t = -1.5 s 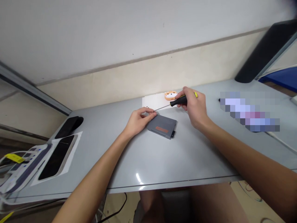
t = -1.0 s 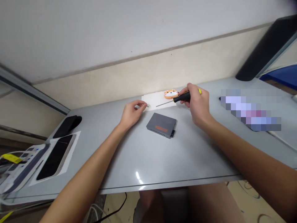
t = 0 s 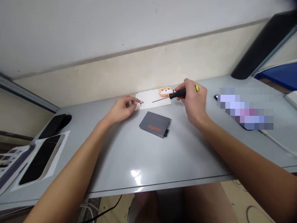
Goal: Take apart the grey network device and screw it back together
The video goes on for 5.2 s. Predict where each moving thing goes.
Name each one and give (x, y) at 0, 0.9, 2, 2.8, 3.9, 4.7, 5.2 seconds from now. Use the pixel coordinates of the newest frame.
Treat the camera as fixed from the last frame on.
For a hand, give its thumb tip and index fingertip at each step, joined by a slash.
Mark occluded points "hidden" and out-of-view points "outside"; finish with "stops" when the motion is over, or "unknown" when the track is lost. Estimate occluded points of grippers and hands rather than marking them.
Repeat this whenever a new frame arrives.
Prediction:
black and yellow screwdriver: (177, 94) (176, 97) (177, 95) (183, 104) (182, 103) (193, 96) (190, 100)
grey device cover with orange label: (155, 124) (155, 124) (155, 124) (156, 119) (176, 114) (183, 111) (182, 111)
left hand: (136, 105)/(141, 104) (141, 109)/(141, 104) (140, 110)/(143, 107) (153, 131)/(157, 111) (152, 129)/(159, 114) (149, 116)/(155, 110) (147, 113)/(153, 110)
right hand: (182, 80)/(177, 92) (179, 85)/(173, 95) (181, 81)/(176, 93) (182, 85)/(183, 104) (183, 86)/(180, 103) (198, 78)/(193, 94) (193, 81)/(189, 98)

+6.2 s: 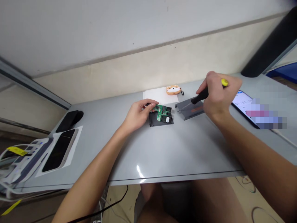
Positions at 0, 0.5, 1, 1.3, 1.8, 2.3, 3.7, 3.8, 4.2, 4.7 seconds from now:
black and yellow screwdriver: (200, 98) (194, 105) (199, 100) (201, 97) (187, 103) (181, 107) (179, 104) (179, 102) (189, 94) (194, 93)
grey device cover with orange label: (191, 109) (214, 104) stops
green circuit board: (162, 113) (163, 113) (163, 117) (166, 137) (168, 141) stops
left hand: (155, 103)/(159, 106) (154, 104)/(159, 105) (156, 105)/(159, 110) (160, 125)/(162, 128) (159, 134)/(158, 137) (150, 111)/(147, 117) (159, 118)/(159, 120) (158, 116)/(158, 120) (159, 104)/(158, 107) (165, 98)/(164, 99)
right hand: (208, 77)/(199, 96) (199, 83)/(194, 106) unknown

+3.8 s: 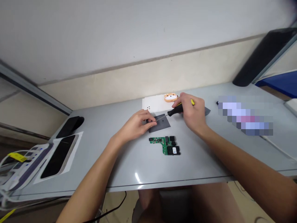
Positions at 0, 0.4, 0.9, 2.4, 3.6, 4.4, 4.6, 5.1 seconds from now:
black and yellow screwdriver: (175, 110) (185, 102) (189, 102) (179, 103) (177, 101) (184, 97) (183, 94) (176, 102)
grey device cover with orange label: (207, 111) (207, 111) (207, 111) (178, 121) stops
grey device base plate: (159, 123) (156, 122) (156, 122) (156, 122) (154, 122) stops
left hand: (157, 122)/(156, 126) (157, 110)/(157, 114) (163, 105)/(163, 106) (170, 143)/(172, 139) (141, 117)/(145, 115) stops
right hand: (179, 93)/(175, 109) (193, 88)/(185, 99) (196, 88)/(187, 100) (193, 93)/(182, 99) (171, 96)/(171, 100) (176, 100)/(180, 94) (176, 95)/(179, 92) (179, 116)/(173, 113)

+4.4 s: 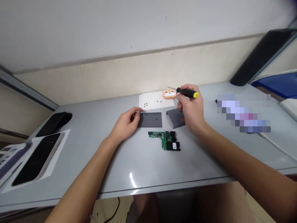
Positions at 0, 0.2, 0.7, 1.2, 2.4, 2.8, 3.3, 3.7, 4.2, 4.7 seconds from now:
black and yellow screwdriver: (185, 92) (184, 89) (176, 98) (177, 96) stops
right hand: (176, 96)/(181, 89) (177, 90)/(180, 87) (179, 114)/(172, 110) (172, 107)/(171, 106) stops

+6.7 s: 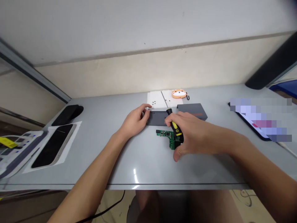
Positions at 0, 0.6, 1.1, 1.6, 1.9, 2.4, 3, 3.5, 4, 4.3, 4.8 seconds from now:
black and yellow screwdriver: (171, 117) (171, 108) (169, 106) (171, 106) (172, 105) (171, 105) (171, 106) (181, 93) (190, 94) (190, 96) (194, 94)
grey device base plate: (157, 118) (156, 119) (156, 119) (157, 119) (158, 119) (158, 119) (159, 120) (160, 122) (158, 125) stops
green circuit board: (171, 138) (166, 123) (163, 118) (164, 117) (165, 117) (164, 116) (165, 118) (166, 120) (165, 123) stops
left hand: (149, 111)/(151, 109) (145, 111)/(148, 112) (145, 112)/(147, 113) (146, 112)/(147, 113) (146, 113)/(148, 114) (148, 115)/(147, 116) (147, 114)/(149, 111) (166, 124)/(169, 116) (166, 129)/(169, 119) stops
right hand: (171, 157)/(169, 133) (167, 137)/(169, 126) (162, 129)/(165, 119) (163, 126)/(170, 119) (164, 125)/(170, 118) (164, 125)/(171, 119) (163, 126)/(167, 119) (181, 105)/(175, 95) (186, 95)/(189, 93) (186, 94)/(189, 96) (193, 87)/(195, 93)

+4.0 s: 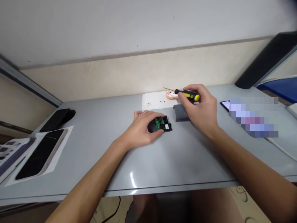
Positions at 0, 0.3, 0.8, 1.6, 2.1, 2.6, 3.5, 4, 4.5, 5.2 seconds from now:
black and yellow screwdriver: (184, 94) (184, 96) (188, 94) (194, 103) (189, 107) (189, 105) (184, 101) (184, 104) (183, 105) (177, 103)
small dark board screw: (165, 102) (165, 102) (165, 98) (164, 113) (162, 118) (162, 118) (162, 119) (166, 118) stops
left hand: (162, 130)/(165, 119) (162, 130)/(165, 120) (161, 131)/(165, 121) (162, 130)/(160, 120) (158, 121)/(159, 123) (158, 120)/(159, 123) (159, 123)/(162, 122) (163, 132)/(166, 125) stops
right hand: (180, 95)/(183, 93) (180, 94)/(183, 97) (187, 88)/(189, 93) (197, 90)/(198, 100) (190, 95)/(192, 104) (190, 94)/(192, 103) (182, 92)/(187, 93) (179, 98)/(183, 98) (177, 99)/(183, 100) (170, 97)/(171, 99)

